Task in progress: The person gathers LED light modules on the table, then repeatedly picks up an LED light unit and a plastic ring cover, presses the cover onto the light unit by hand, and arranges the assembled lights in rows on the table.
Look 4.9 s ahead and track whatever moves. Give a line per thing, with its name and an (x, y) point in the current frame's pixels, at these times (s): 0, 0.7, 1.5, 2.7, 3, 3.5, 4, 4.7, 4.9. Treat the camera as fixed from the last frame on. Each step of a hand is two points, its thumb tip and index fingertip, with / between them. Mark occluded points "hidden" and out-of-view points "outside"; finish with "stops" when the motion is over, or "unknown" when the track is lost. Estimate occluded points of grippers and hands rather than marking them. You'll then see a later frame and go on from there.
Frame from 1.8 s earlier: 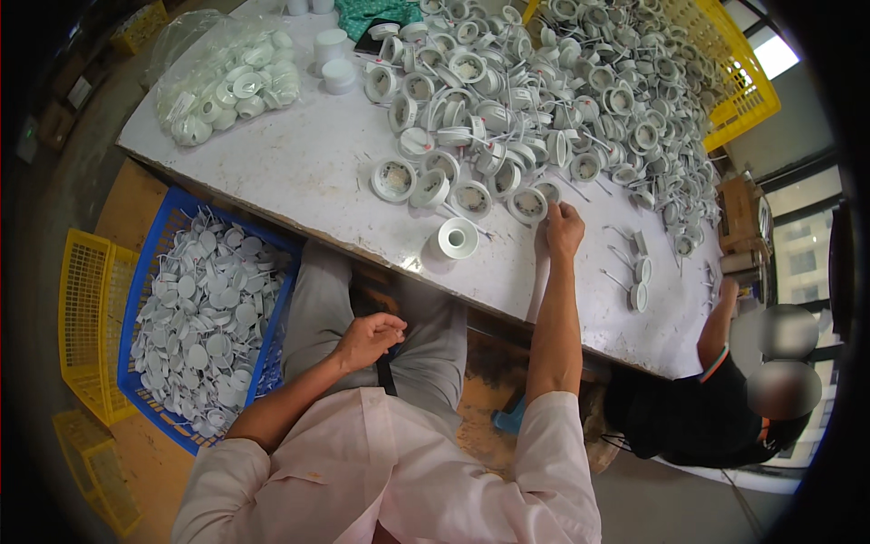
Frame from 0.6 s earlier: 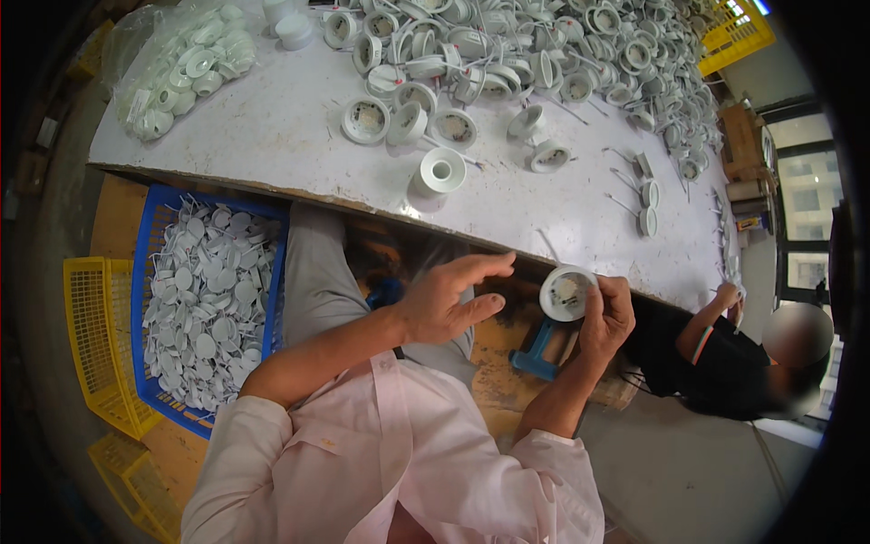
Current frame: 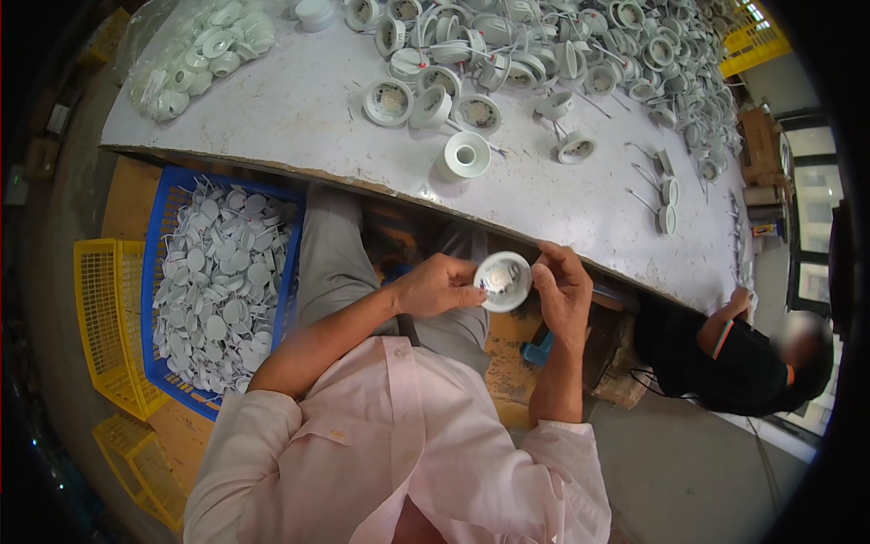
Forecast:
white round LED light unit: (502, 282) (479, 245) (415, 220) (421, 224) (425, 230) (423, 232) (426, 233) (450, 236) (539, 222)
white plastic ring cover: (466, 154) (466, 154) (465, 153) (419, 223) (423, 228) (421, 231) (425, 232) (450, 236) (543, 222)
left hand: (484, 300)/(494, 292) (463, 266)/(469, 255) (406, 240)/(415, 233) (412, 235)/(418, 234) (415, 243)/(419, 236) (410, 244)/(413, 232) (416, 245)/(417, 237) (434, 252)/(440, 247) (441, 257)/(448, 248)
right hand: (534, 267)/(538, 248) (487, 247)/(492, 233) (458, 181)/(486, 133) (431, 248)/(446, 193) (444, 231)/(447, 212) (438, 229)/(445, 219) (443, 232)/(449, 218) (439, 269)/(465, 206) (512, 247)/(551, 204)

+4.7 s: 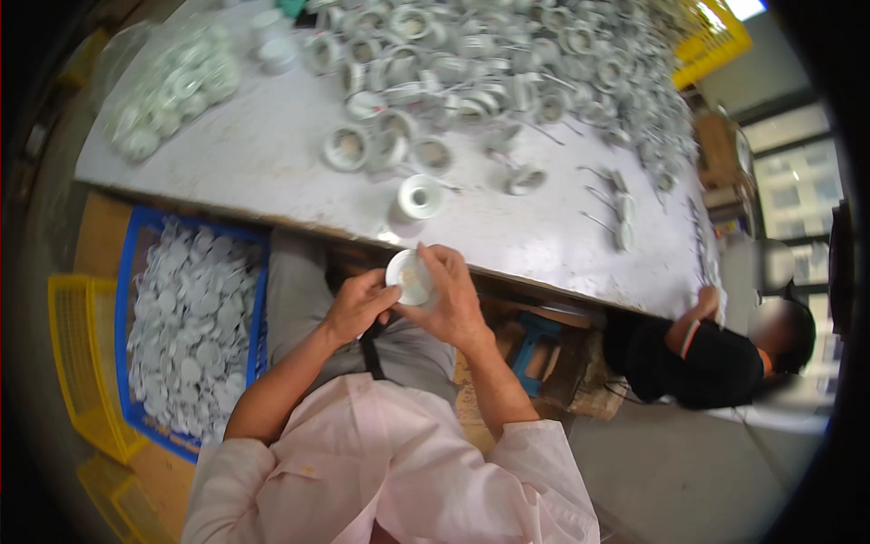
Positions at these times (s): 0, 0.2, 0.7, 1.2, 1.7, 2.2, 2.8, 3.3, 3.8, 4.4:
white round LED light unit: (411, 277) (496, 258) (624, 266) (627, 244) (629, 230) stops
white round LED light unit: (525, 181) (525, 181) (525, 181) (525, 181) (525, 181) (532, 185) (531, 280) (442, 295) (439, 296) (403, 275)
white plastic ring cover: (411, 277) (497, 258) (624, 267) (628, 244) (630, 231) stops
left hand: (397, 291)/(403, 286) (404, 297)/(410, 287) (400, 305)/(405, 293) (390, 304)/(395, 294) (385, 303)/(389, 295) (379, 309)/(382, 300) (455, 316)/(458, 277) (438, 322)/(442, 289) (440, 333)/(430, 296) (405, 295)/(410, 285)
right hand: (403, 308)/(424, 247) (472, 282)/(507, 238) (612, 262)/(634, 271) (613, 240)/(634, 246) (616, 231)/(645, 238) (511, 196)/(554, 169) (506, 299)/(562, 252) (444, 319)/(467, 266) (451, 293)/(450, 279) (448, 232)/(466, 197)

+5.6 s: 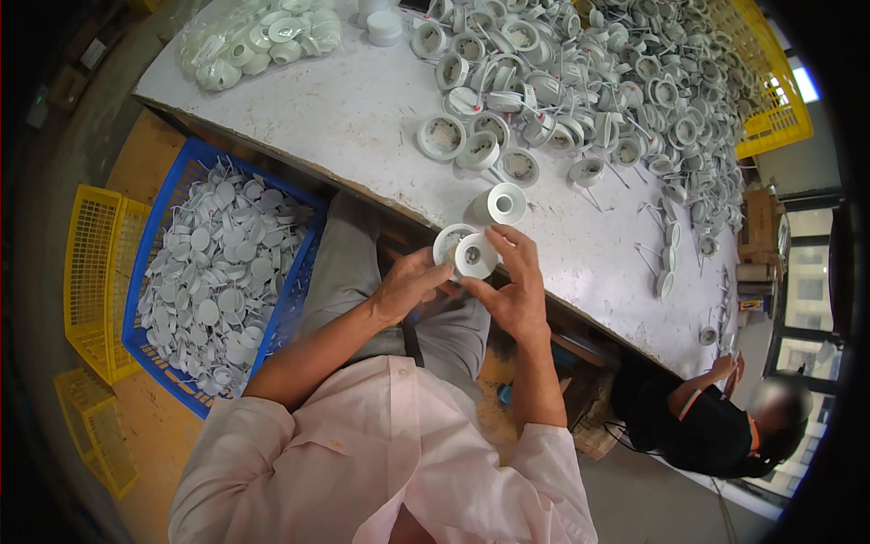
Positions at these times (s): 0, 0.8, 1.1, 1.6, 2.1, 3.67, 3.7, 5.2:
white round LED light unit: (455, 248) (460, 268) (458, 267) (456, 270) (471, 274) (661, 307) stops
white round LED light unit: (587, 173) (587, 173) (587, 173) (587, 173) (587, 173) (587, 173) (587, 173) (514, 272)
white plastic ring cover: (474, 256) (461, 267) (459, 266) (457, 269) (473, 275) (663, 307) stops
left hand: (449, 266)/(457, 258) (446, 277)/(448, 265) (444, 275)/(445, 264) (445, 278)/(448, 273) (463, 284)/(467, 276) (453, 303)/(456, 295) (453, 304)/(456, 296) (509, 300)/(510, 262)
right hand: (469, 283)/(492, 231) (474, 269)/(477, 256) (470, 267)/(475, 257) (470, 269)/(475, 259) (460, 304)/(494, 249) (630, 264)/(642, 267) (616, 248)/(627, 247) (509, 294)/(507, 278)

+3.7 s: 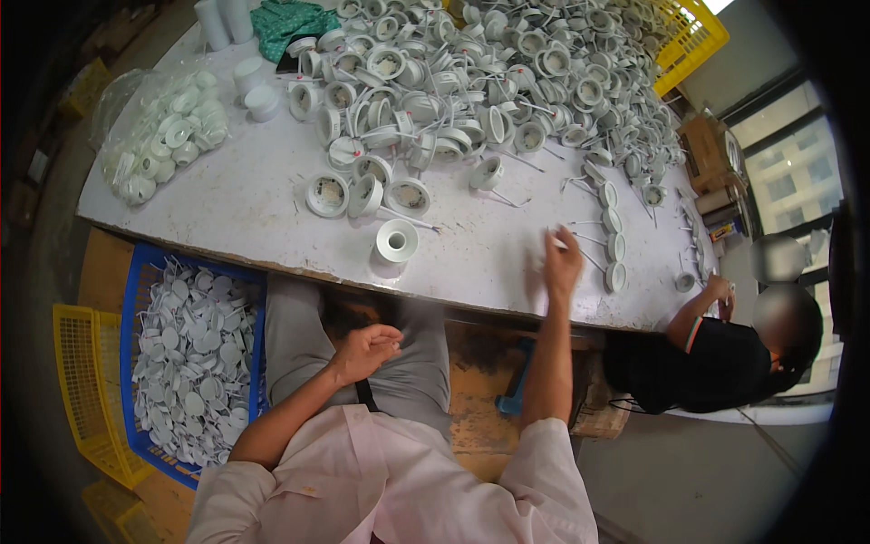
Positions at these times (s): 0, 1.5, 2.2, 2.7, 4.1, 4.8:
white round LED light unit: (487, 174) (425, 302) (410, 298) (375, 307) (377, 306) (383, 314)
white plastic ring cover: (397, 241) (397, 241) (397, 241) (399, 239) (375, 306) (382, 313)
left hand: (392, 345)/(396, 336) (425, 331)/(421, 293) (407, 326)/(402, 293) (374, 328)/(374, 304) (375, 321)/(378, 310) (373, 321)/(376, 308)
right hand: (546, 236)/(559, 230) (430, 323)/(427, 308) (421, 298)/(429, 286) (395, 266)/(417, 216) (381, 339)/(388, 281) (395, 309)/(400, 299)

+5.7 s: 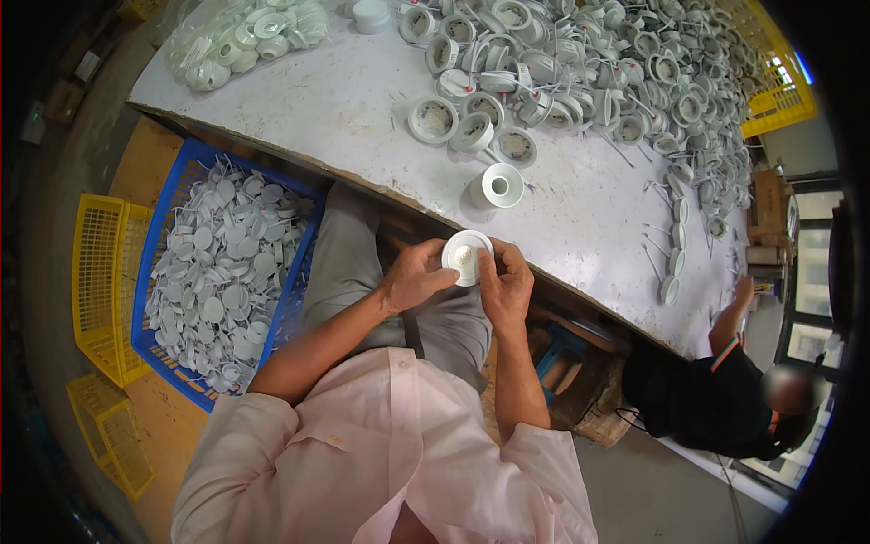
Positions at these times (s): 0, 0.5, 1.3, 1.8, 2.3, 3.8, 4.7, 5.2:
white round LED light unit: (468, 257) (465, 260) (474, 249) (506, 241) (497, 243) (660, 222) (667, 214) (667, 214)
white plastic ring cover: (468, 257) (465, 259) (474, 249) (514, 268) (527, 278) hidden hidden (568, 211)
white plastic ring cover: hidden hidden hidden (509, 243) (498, 243) (662, 221) (669, 214) (669, 214)
left hand: (455, 274)/(457, 255) (454, 258)/(454, 252) (460, 263)/(462, 258) (486, 274)/(493, 227) (478, 260)/(487, 247) (484, 274)/(491, 260) (464, 293)/(471, 281) (457, 245)/(463, 233)
right hand: (482, 255)/(486, 243) (478, 256)/(485, 250) (511, 252)/(507, 238) (554, 261)/(525, 229) (536, 259)/(537, 245) (652, 223)/(665, 227) (656, 222)/(662, 224) (560, 212)/(574, 196)

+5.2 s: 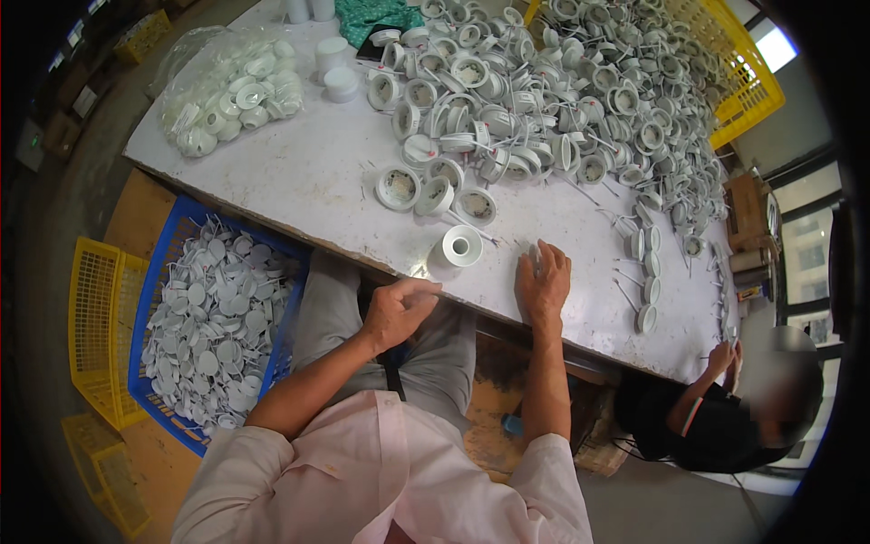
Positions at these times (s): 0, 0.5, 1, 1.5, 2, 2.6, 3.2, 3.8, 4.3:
white round LED light unit: (398, 188) (398, 188) (398, 188) (319, 182) (340, 303) (435, 347) (476, 334) (468, 326) (446, 318)
white plastic ring cover: (536, 258) (529, 266) (534, 273) (554, 288) (489, 322) (477, 320) (534, 336) (510, 333) (489, 333)
left hand: (429, 302)/(434, 290) (386, 228)/(374, 198) (401, 211)/(393, 158) (325, 202)/(310, 171) (334, 331)/(337, 259) (426, 386)/(427, 309) (466, 365)/(472, 314) (458, 347)/(465, 304) (451, 322)/(453, 313)
right hand: (527, 261)/(539, 244) (517, 273)/(536, 241) (521, 284)/(545, 258) (541, 286)/(569, 274) (463, 330)/(512, 298) (462, 328)/(496, 299) (519, 345)/(546, 327) (490, 338)/(526, 315) (469, 339)/(505, 316)

